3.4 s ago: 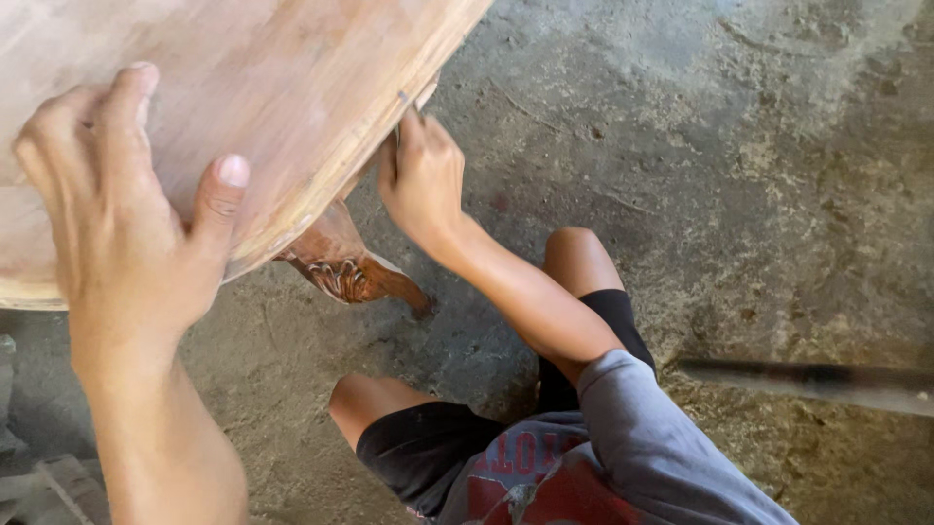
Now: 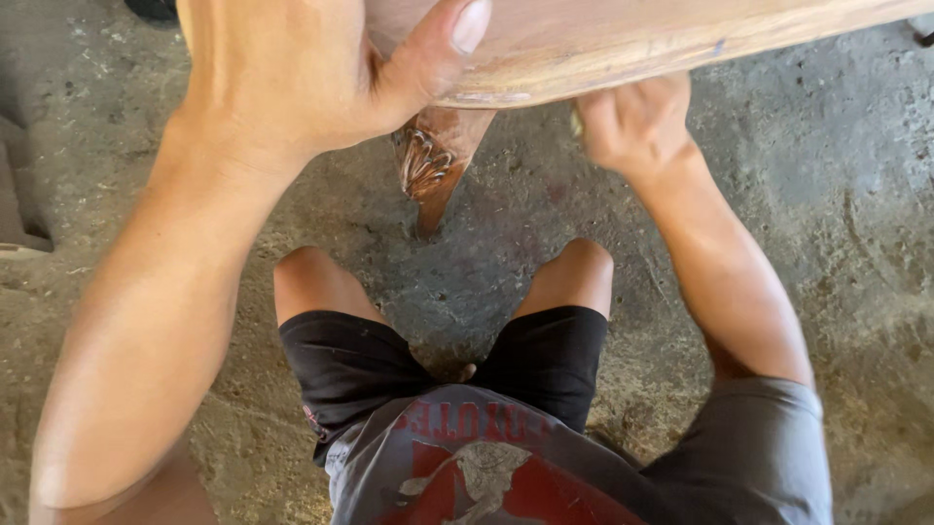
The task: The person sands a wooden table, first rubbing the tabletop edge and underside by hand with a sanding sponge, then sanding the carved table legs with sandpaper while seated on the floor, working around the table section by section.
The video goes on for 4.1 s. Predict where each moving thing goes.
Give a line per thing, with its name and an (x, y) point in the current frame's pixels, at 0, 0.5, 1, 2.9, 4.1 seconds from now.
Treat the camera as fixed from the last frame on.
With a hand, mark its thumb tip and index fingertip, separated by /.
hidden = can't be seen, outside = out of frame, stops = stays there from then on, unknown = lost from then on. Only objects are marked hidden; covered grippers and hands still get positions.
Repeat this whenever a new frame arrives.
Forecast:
folded piece of sandpaper: (578, 124) (548, 139) (562, 140) (659, 101) (584, 53)
right hand: (565, 76)/(566, 71) (556, 89)/(567, 92) (552, 101)/(552, 88) (618, 119)/(657, 86) (585, 61)/(614, 49)

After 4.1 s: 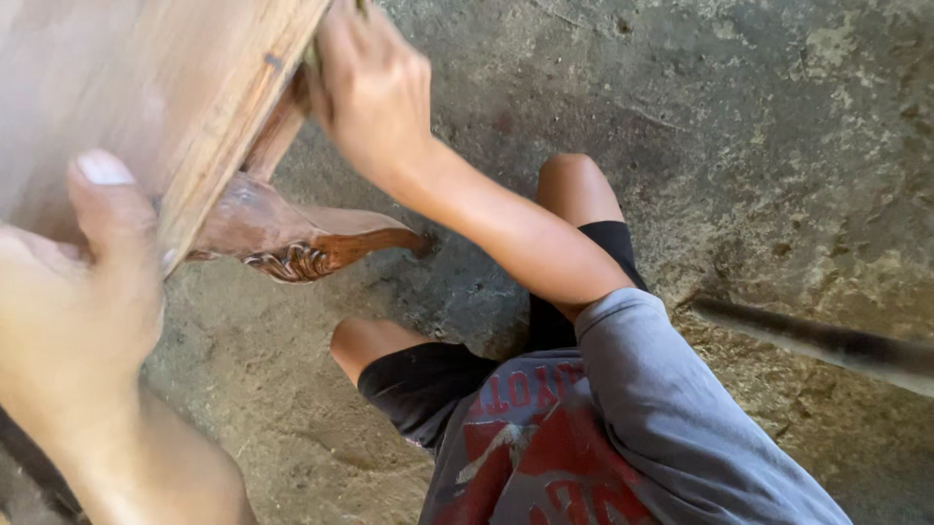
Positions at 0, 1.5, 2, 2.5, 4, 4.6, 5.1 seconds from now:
folded piece of sandpaper: (314, 58) (316, 2) (337, 5) (359, 9) hidden outside outside
right hand: (327, 60)/(327, 34) (313, 12)/outside outside outside outside outside (432, 10)/outside

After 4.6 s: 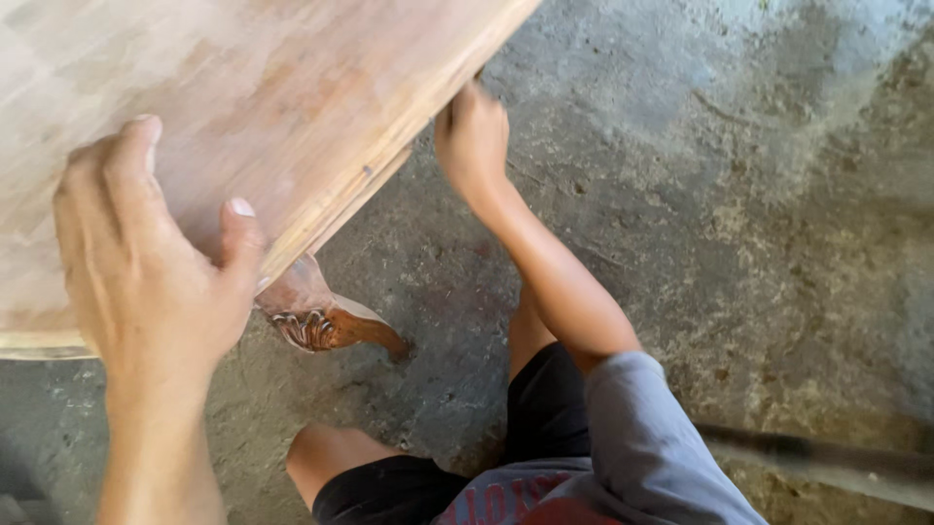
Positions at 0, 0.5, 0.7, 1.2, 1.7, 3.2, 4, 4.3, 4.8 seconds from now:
folded piece of sandpaper: (458, 96) (450, 150) (508, 117) (438, 129) (515, 53) (533, 16) hidden hidden (448, 104)
left hand: (213, 213)/(138, 148) (211, 206)/(141, 131) (198, 208)/(121, 140) (166, 248)/(97, 194) (220, 230)/(129, 167) unknown
right hand: (460, 100)/(451, 95) (448, 167)/(444, 131) (465, 149)/(467, 116) (414, 147)/(416, 90) (479, 75)/(500, 43) (485, 56)/(481, 21) (489, 43)/(487, 29) outside (468, 71)/(466, 68)

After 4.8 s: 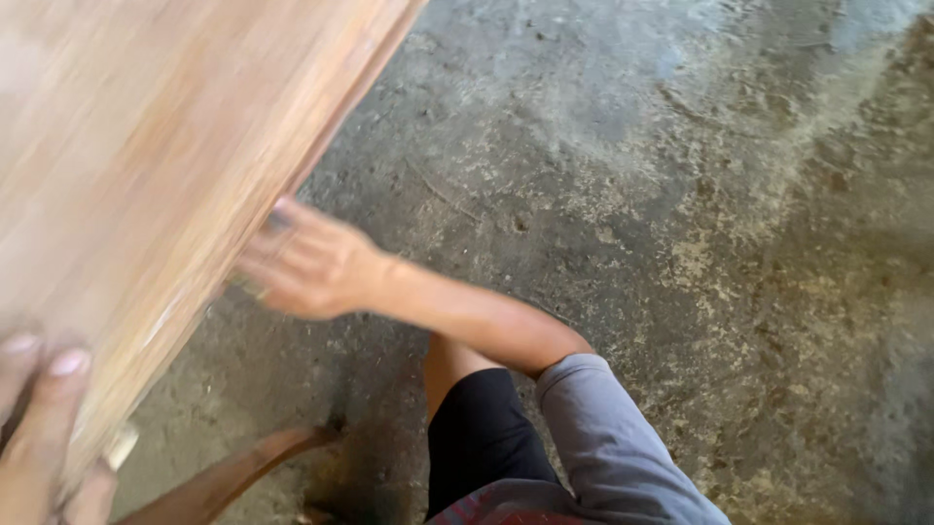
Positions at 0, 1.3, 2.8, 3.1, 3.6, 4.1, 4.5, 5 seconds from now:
folded piece of sandpaper: (266, 248) hidden (314, 425) (290, 436) (332, 425) (246, 461) (253, 485) outside
left hand: (104, 418)/(83, 363) (188, 347)/(188, 325) outside outside outside outside/(140, 474) (129, 522)/(151, 463) (136, 511)/(160, 466)
right hand: (286, 199)/(289, 187) outside (308, 416)/(307, 412) (292, 439)/(283, 429) (320, 412)/(324, 421) (238, 471)/(252, 472) (253, 495)/(243, 453) outside

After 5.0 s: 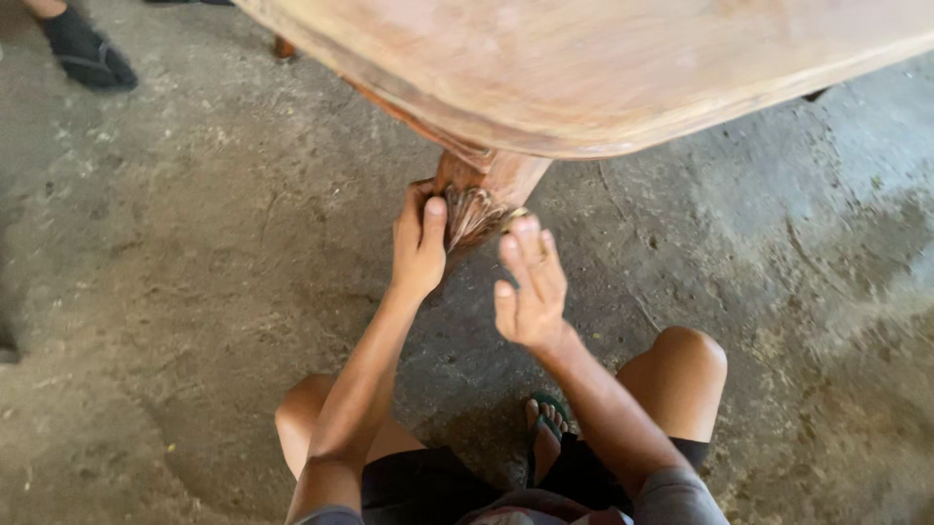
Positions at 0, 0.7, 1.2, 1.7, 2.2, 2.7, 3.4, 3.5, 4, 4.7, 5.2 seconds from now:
folded piece of sandpaper: (517, 222) (505, 199) (597, 276) (508, 259) (490, 258) (552, 289) (490, 304) (486, 303) (490, 286) (450, 299) (468, 289)
left hand: (435, 200)/(441, 187) (440, 161)/(463, 157) (421, 153)/(435, 135) (380, 160)/(398, 143) (386, 165)/(405, 154) (469, 222)/(469, 198) (491, 219)/(501, 217) (485, 216)/(497, 209) (469, 177)/(494, 167) (444, 164)/(465, 154) (432, 161)/(455, 163)
right hand: (501, 254)/(512, 208) (496, 204)/(510, 170) (600, 277)/(592, 254) (514, 256)/(498, 247) (489, 254)/(482, 244) (544, 272)/(543, 261) (495, 286)/(506, 274) (492, 286)/(502, 275) (488, 264)/(492, 253) (453, 290)/(462, 277) (460, 284)/(477, 269)

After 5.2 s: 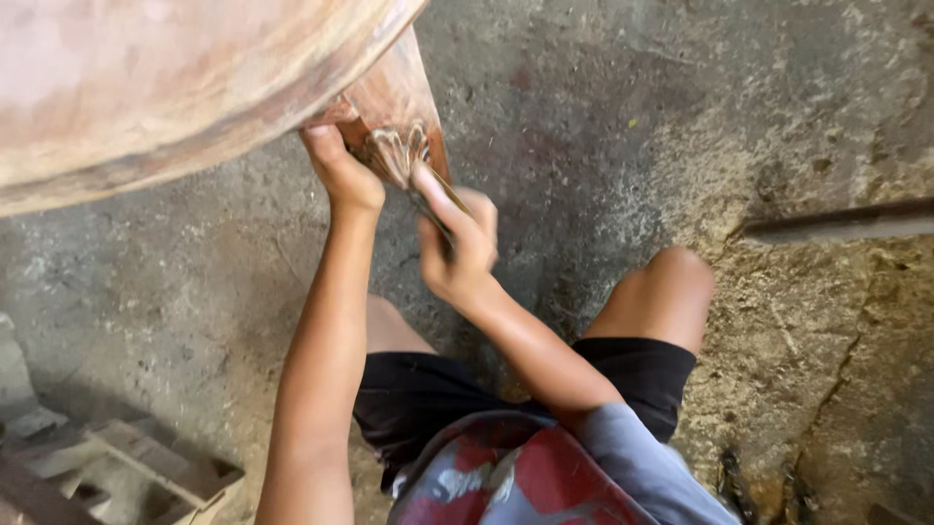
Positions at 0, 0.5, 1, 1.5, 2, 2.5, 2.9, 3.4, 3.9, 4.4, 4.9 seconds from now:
folded piece of sandpaper: (444, 211) (438, 226) (440, 190) (438, 228) (446, 212) (457, 222) (478, 216) (475, 207) (464, 231) (435, 213) (434, 191)
left hand: (305, 120)/(331, 97) (310, 131)/(344, 107) (308, 129)/(337, 115) (304, 131)/(328, 106) (309, 133)/(332, 106) (317, 136)/(334, 89) (314, 133)/(341, 99) (298, 116)/(327, 86) (275, 121)/(291, 68) (267, 141)/(282, 103) (274, 139)/(295, 86)
right hand: (435, 212)/(433, 189) (428, 201)/(426, 192) (431, 205)/(435, 194) (438, 221)/(441, 213) (430, 217)/(438, 200) (441, 210)/(443, 195) (451, 207)/(453, 189) (457, 229)/(453, 201) (447, 227)/(453, 199) (414, 221)/(443, 185) (416, 226)/(433, 176)

